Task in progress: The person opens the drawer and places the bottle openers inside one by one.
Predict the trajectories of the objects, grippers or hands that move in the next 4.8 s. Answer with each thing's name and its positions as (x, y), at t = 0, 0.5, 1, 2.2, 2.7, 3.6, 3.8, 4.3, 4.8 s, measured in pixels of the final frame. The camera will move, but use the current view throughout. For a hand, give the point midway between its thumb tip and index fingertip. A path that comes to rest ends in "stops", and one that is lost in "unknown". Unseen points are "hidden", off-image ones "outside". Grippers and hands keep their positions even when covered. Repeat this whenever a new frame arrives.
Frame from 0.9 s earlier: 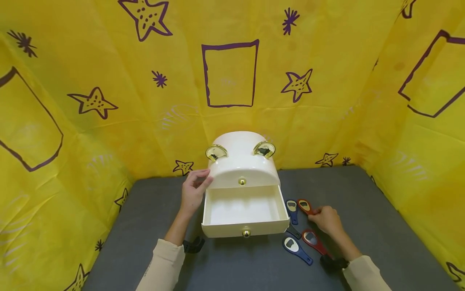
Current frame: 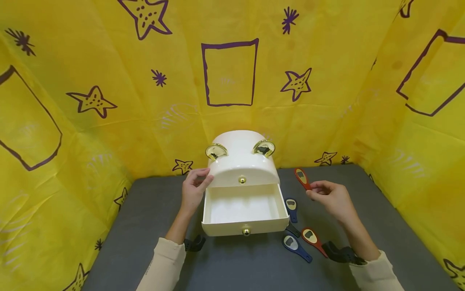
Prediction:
red bottle opener: (303, 180) (281, 175) (246, 188) (223, 209) stops
right hand: (307, 191) (286, 187) (251, 200) (228, 216) (221, 211) (282, 180) (287, 184) (292, 208) (294, 219)

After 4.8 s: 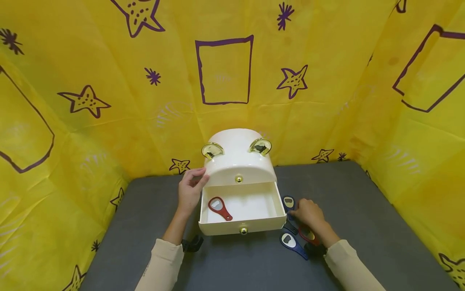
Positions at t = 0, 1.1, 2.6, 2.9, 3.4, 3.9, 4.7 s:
blue bottle opener: (289, 206) (290, 205) (302, 164) (296, 157) (280, 159) (262, 170) (241, 199)
right hand: (292, 217) (295, 215) (307, 175) (302, 169) (286, 171) (269, 182) (250, 209)

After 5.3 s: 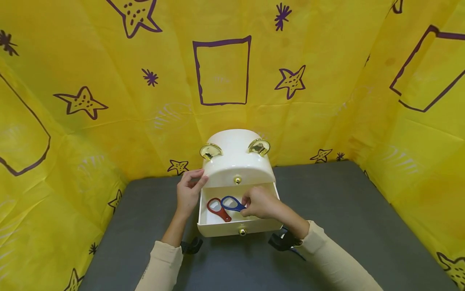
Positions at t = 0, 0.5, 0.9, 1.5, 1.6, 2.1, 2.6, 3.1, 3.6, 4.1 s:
right hand: (242, 213) (244, 214) (238, 201) (283, 179) (285, 179) (280, 193) (276, 208) (279, 207) (281, 209) (283, 211)

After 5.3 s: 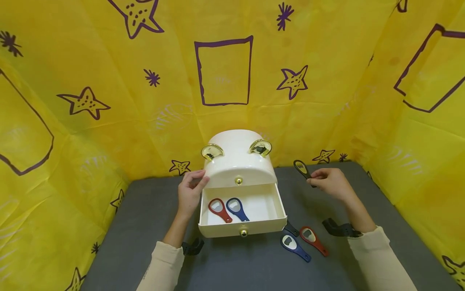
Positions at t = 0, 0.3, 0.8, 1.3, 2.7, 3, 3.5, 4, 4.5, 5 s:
black bottle opener: (304, 171) (299, 167) (291, 168) (284, 171) (262, 189) (259, 193) (255, 196) (251, 199) (253, 205) (254, 206)
right hand: (308, 180) (305, 177) (298, 179) (291, 183) (270, 200) (267, 204) (262, 206) (260, 208) (255, 208) (255, 209)

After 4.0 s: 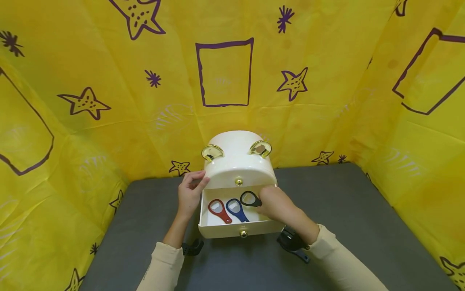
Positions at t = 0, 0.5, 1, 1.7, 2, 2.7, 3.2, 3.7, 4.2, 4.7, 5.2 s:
wide cream middle drawer with gold knob: (242, 214) (242, 214) (242, 214) (242, 214) (242, 214) (242, 210) (240, 196) stops
right hand: (260, 209) (255, 208) (255, 210) (247, 242) (242, 256) (239, 234) (235, 207) (236, 203) (239, 213) (236, 214) (237, 222)

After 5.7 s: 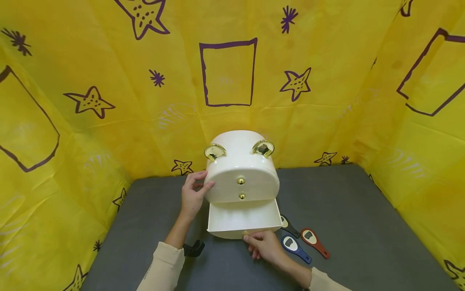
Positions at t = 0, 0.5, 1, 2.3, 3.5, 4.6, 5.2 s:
red bottle opener: (314, 242) (314, 242) (314, 242) (313, 238) (314, 233) (304, 212) (288, 207)
right hand: (241, 242) (241, 253) (276, 260) (325, 251) (320, 245) (309, 224) (293, 216)

